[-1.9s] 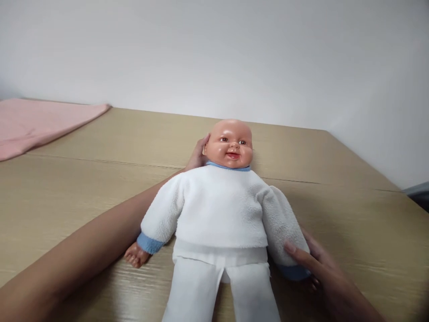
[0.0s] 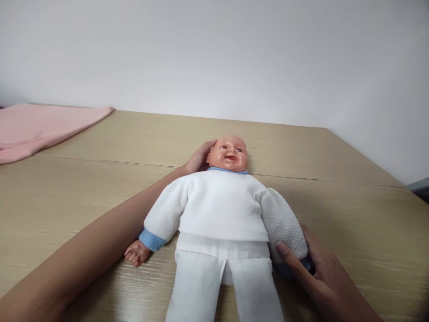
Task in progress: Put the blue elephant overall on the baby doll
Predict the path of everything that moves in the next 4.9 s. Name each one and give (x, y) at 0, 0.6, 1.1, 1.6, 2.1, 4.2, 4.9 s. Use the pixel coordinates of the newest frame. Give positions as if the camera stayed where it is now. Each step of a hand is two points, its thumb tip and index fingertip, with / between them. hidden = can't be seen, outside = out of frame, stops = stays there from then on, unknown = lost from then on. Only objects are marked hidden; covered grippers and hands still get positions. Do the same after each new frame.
baby doll in white outfit: (223, 229) (223, 234) (236, 320) stops
left hand: (220, 138)/(230, 150) (217, 139)/(228, 147) (182, 147)/(193, 149) unknown
right hand: (276, 239)/(272, 214) (280, 236)/(278, 224) (303, 232)/(303, 203) unknown

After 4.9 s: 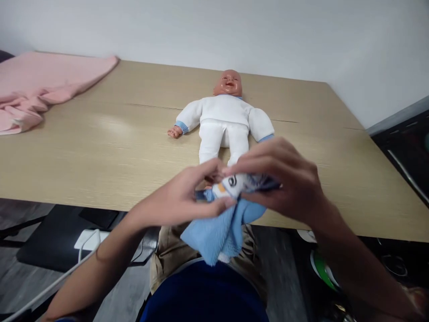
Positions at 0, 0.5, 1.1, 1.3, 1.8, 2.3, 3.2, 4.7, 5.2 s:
blue elephant overall: (225, 213) (239, 132) (257, 105) (255, 105) (254, 108) (241, 109) (241, 112) (251, 118) (244, 111)
left hand: (234, 202)/(233, 183) (243, 114)/(240, 116) (265, 79)/(264, 69) (260, 91)/(253, 89) (264, 94)/(257, 74) (244, 87)/(245, 74) (248, 76)/(239, 79) (227, 104)/(232, 102) unknown
right hand: (238, 183)/(231, 172) (268, 123)/(262, 110) (288, 64)/(285, 62) (284, 75)/(284, 70) (272, 95)/(279, 74) (279, 101)/(283, 91) (262, 94)/(267, 102) (257, 112)/(236, 99) (255, 99)/(235, 95)

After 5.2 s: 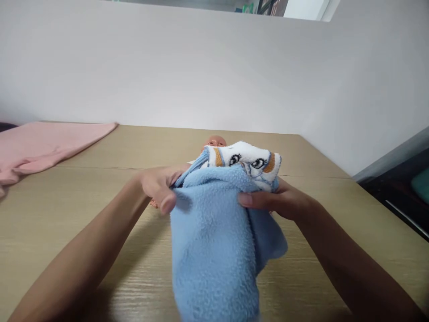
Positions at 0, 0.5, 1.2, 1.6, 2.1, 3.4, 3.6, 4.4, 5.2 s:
blue elephant overall: (225, 224) (228, 217) (227, 203) (233, 206) (213, 232) (208, 296) (210, 291) (213, 261) (234, 279)
right hand: (235, 203)/(216, 182) (249, 241)/(224, 224) (231, 188)/(217, 178) (279, 268)/(223, 214) (213, 237)/(191, 218) (220, 304)/(206, 265) unknown

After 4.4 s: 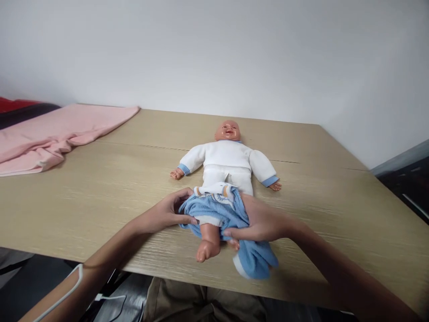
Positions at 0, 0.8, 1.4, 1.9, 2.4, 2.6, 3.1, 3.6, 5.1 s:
blue elephant overall: (225, 217) (241, 226) (244, 215) (241, 222) (237, 219) (240, 216) (239, 215) (237, 205) (248, 220)
left hand: (199, 218)/(200, 204) (224, 218)/(227, 206) (229, 216)/(246, 209) (224, 222)/(250, 199) (241, 193)/(246, 199) (227, 212)/(237, 209) (235, 202)/(237, 206) (224, 213)/(235, 209) (243, 225)/(245, 212)
right hand: (224, 228)/(216, 207) (248, 207)/(247, 199) (259, 193)/(244, 194) (260, 233)/(254, 222) (261, 245)/(238, 224) (265, 218)/(246, 211) (267, 239)/(240, 225) (258, 230)/(251, 223) (262, 210)/(255, 215)

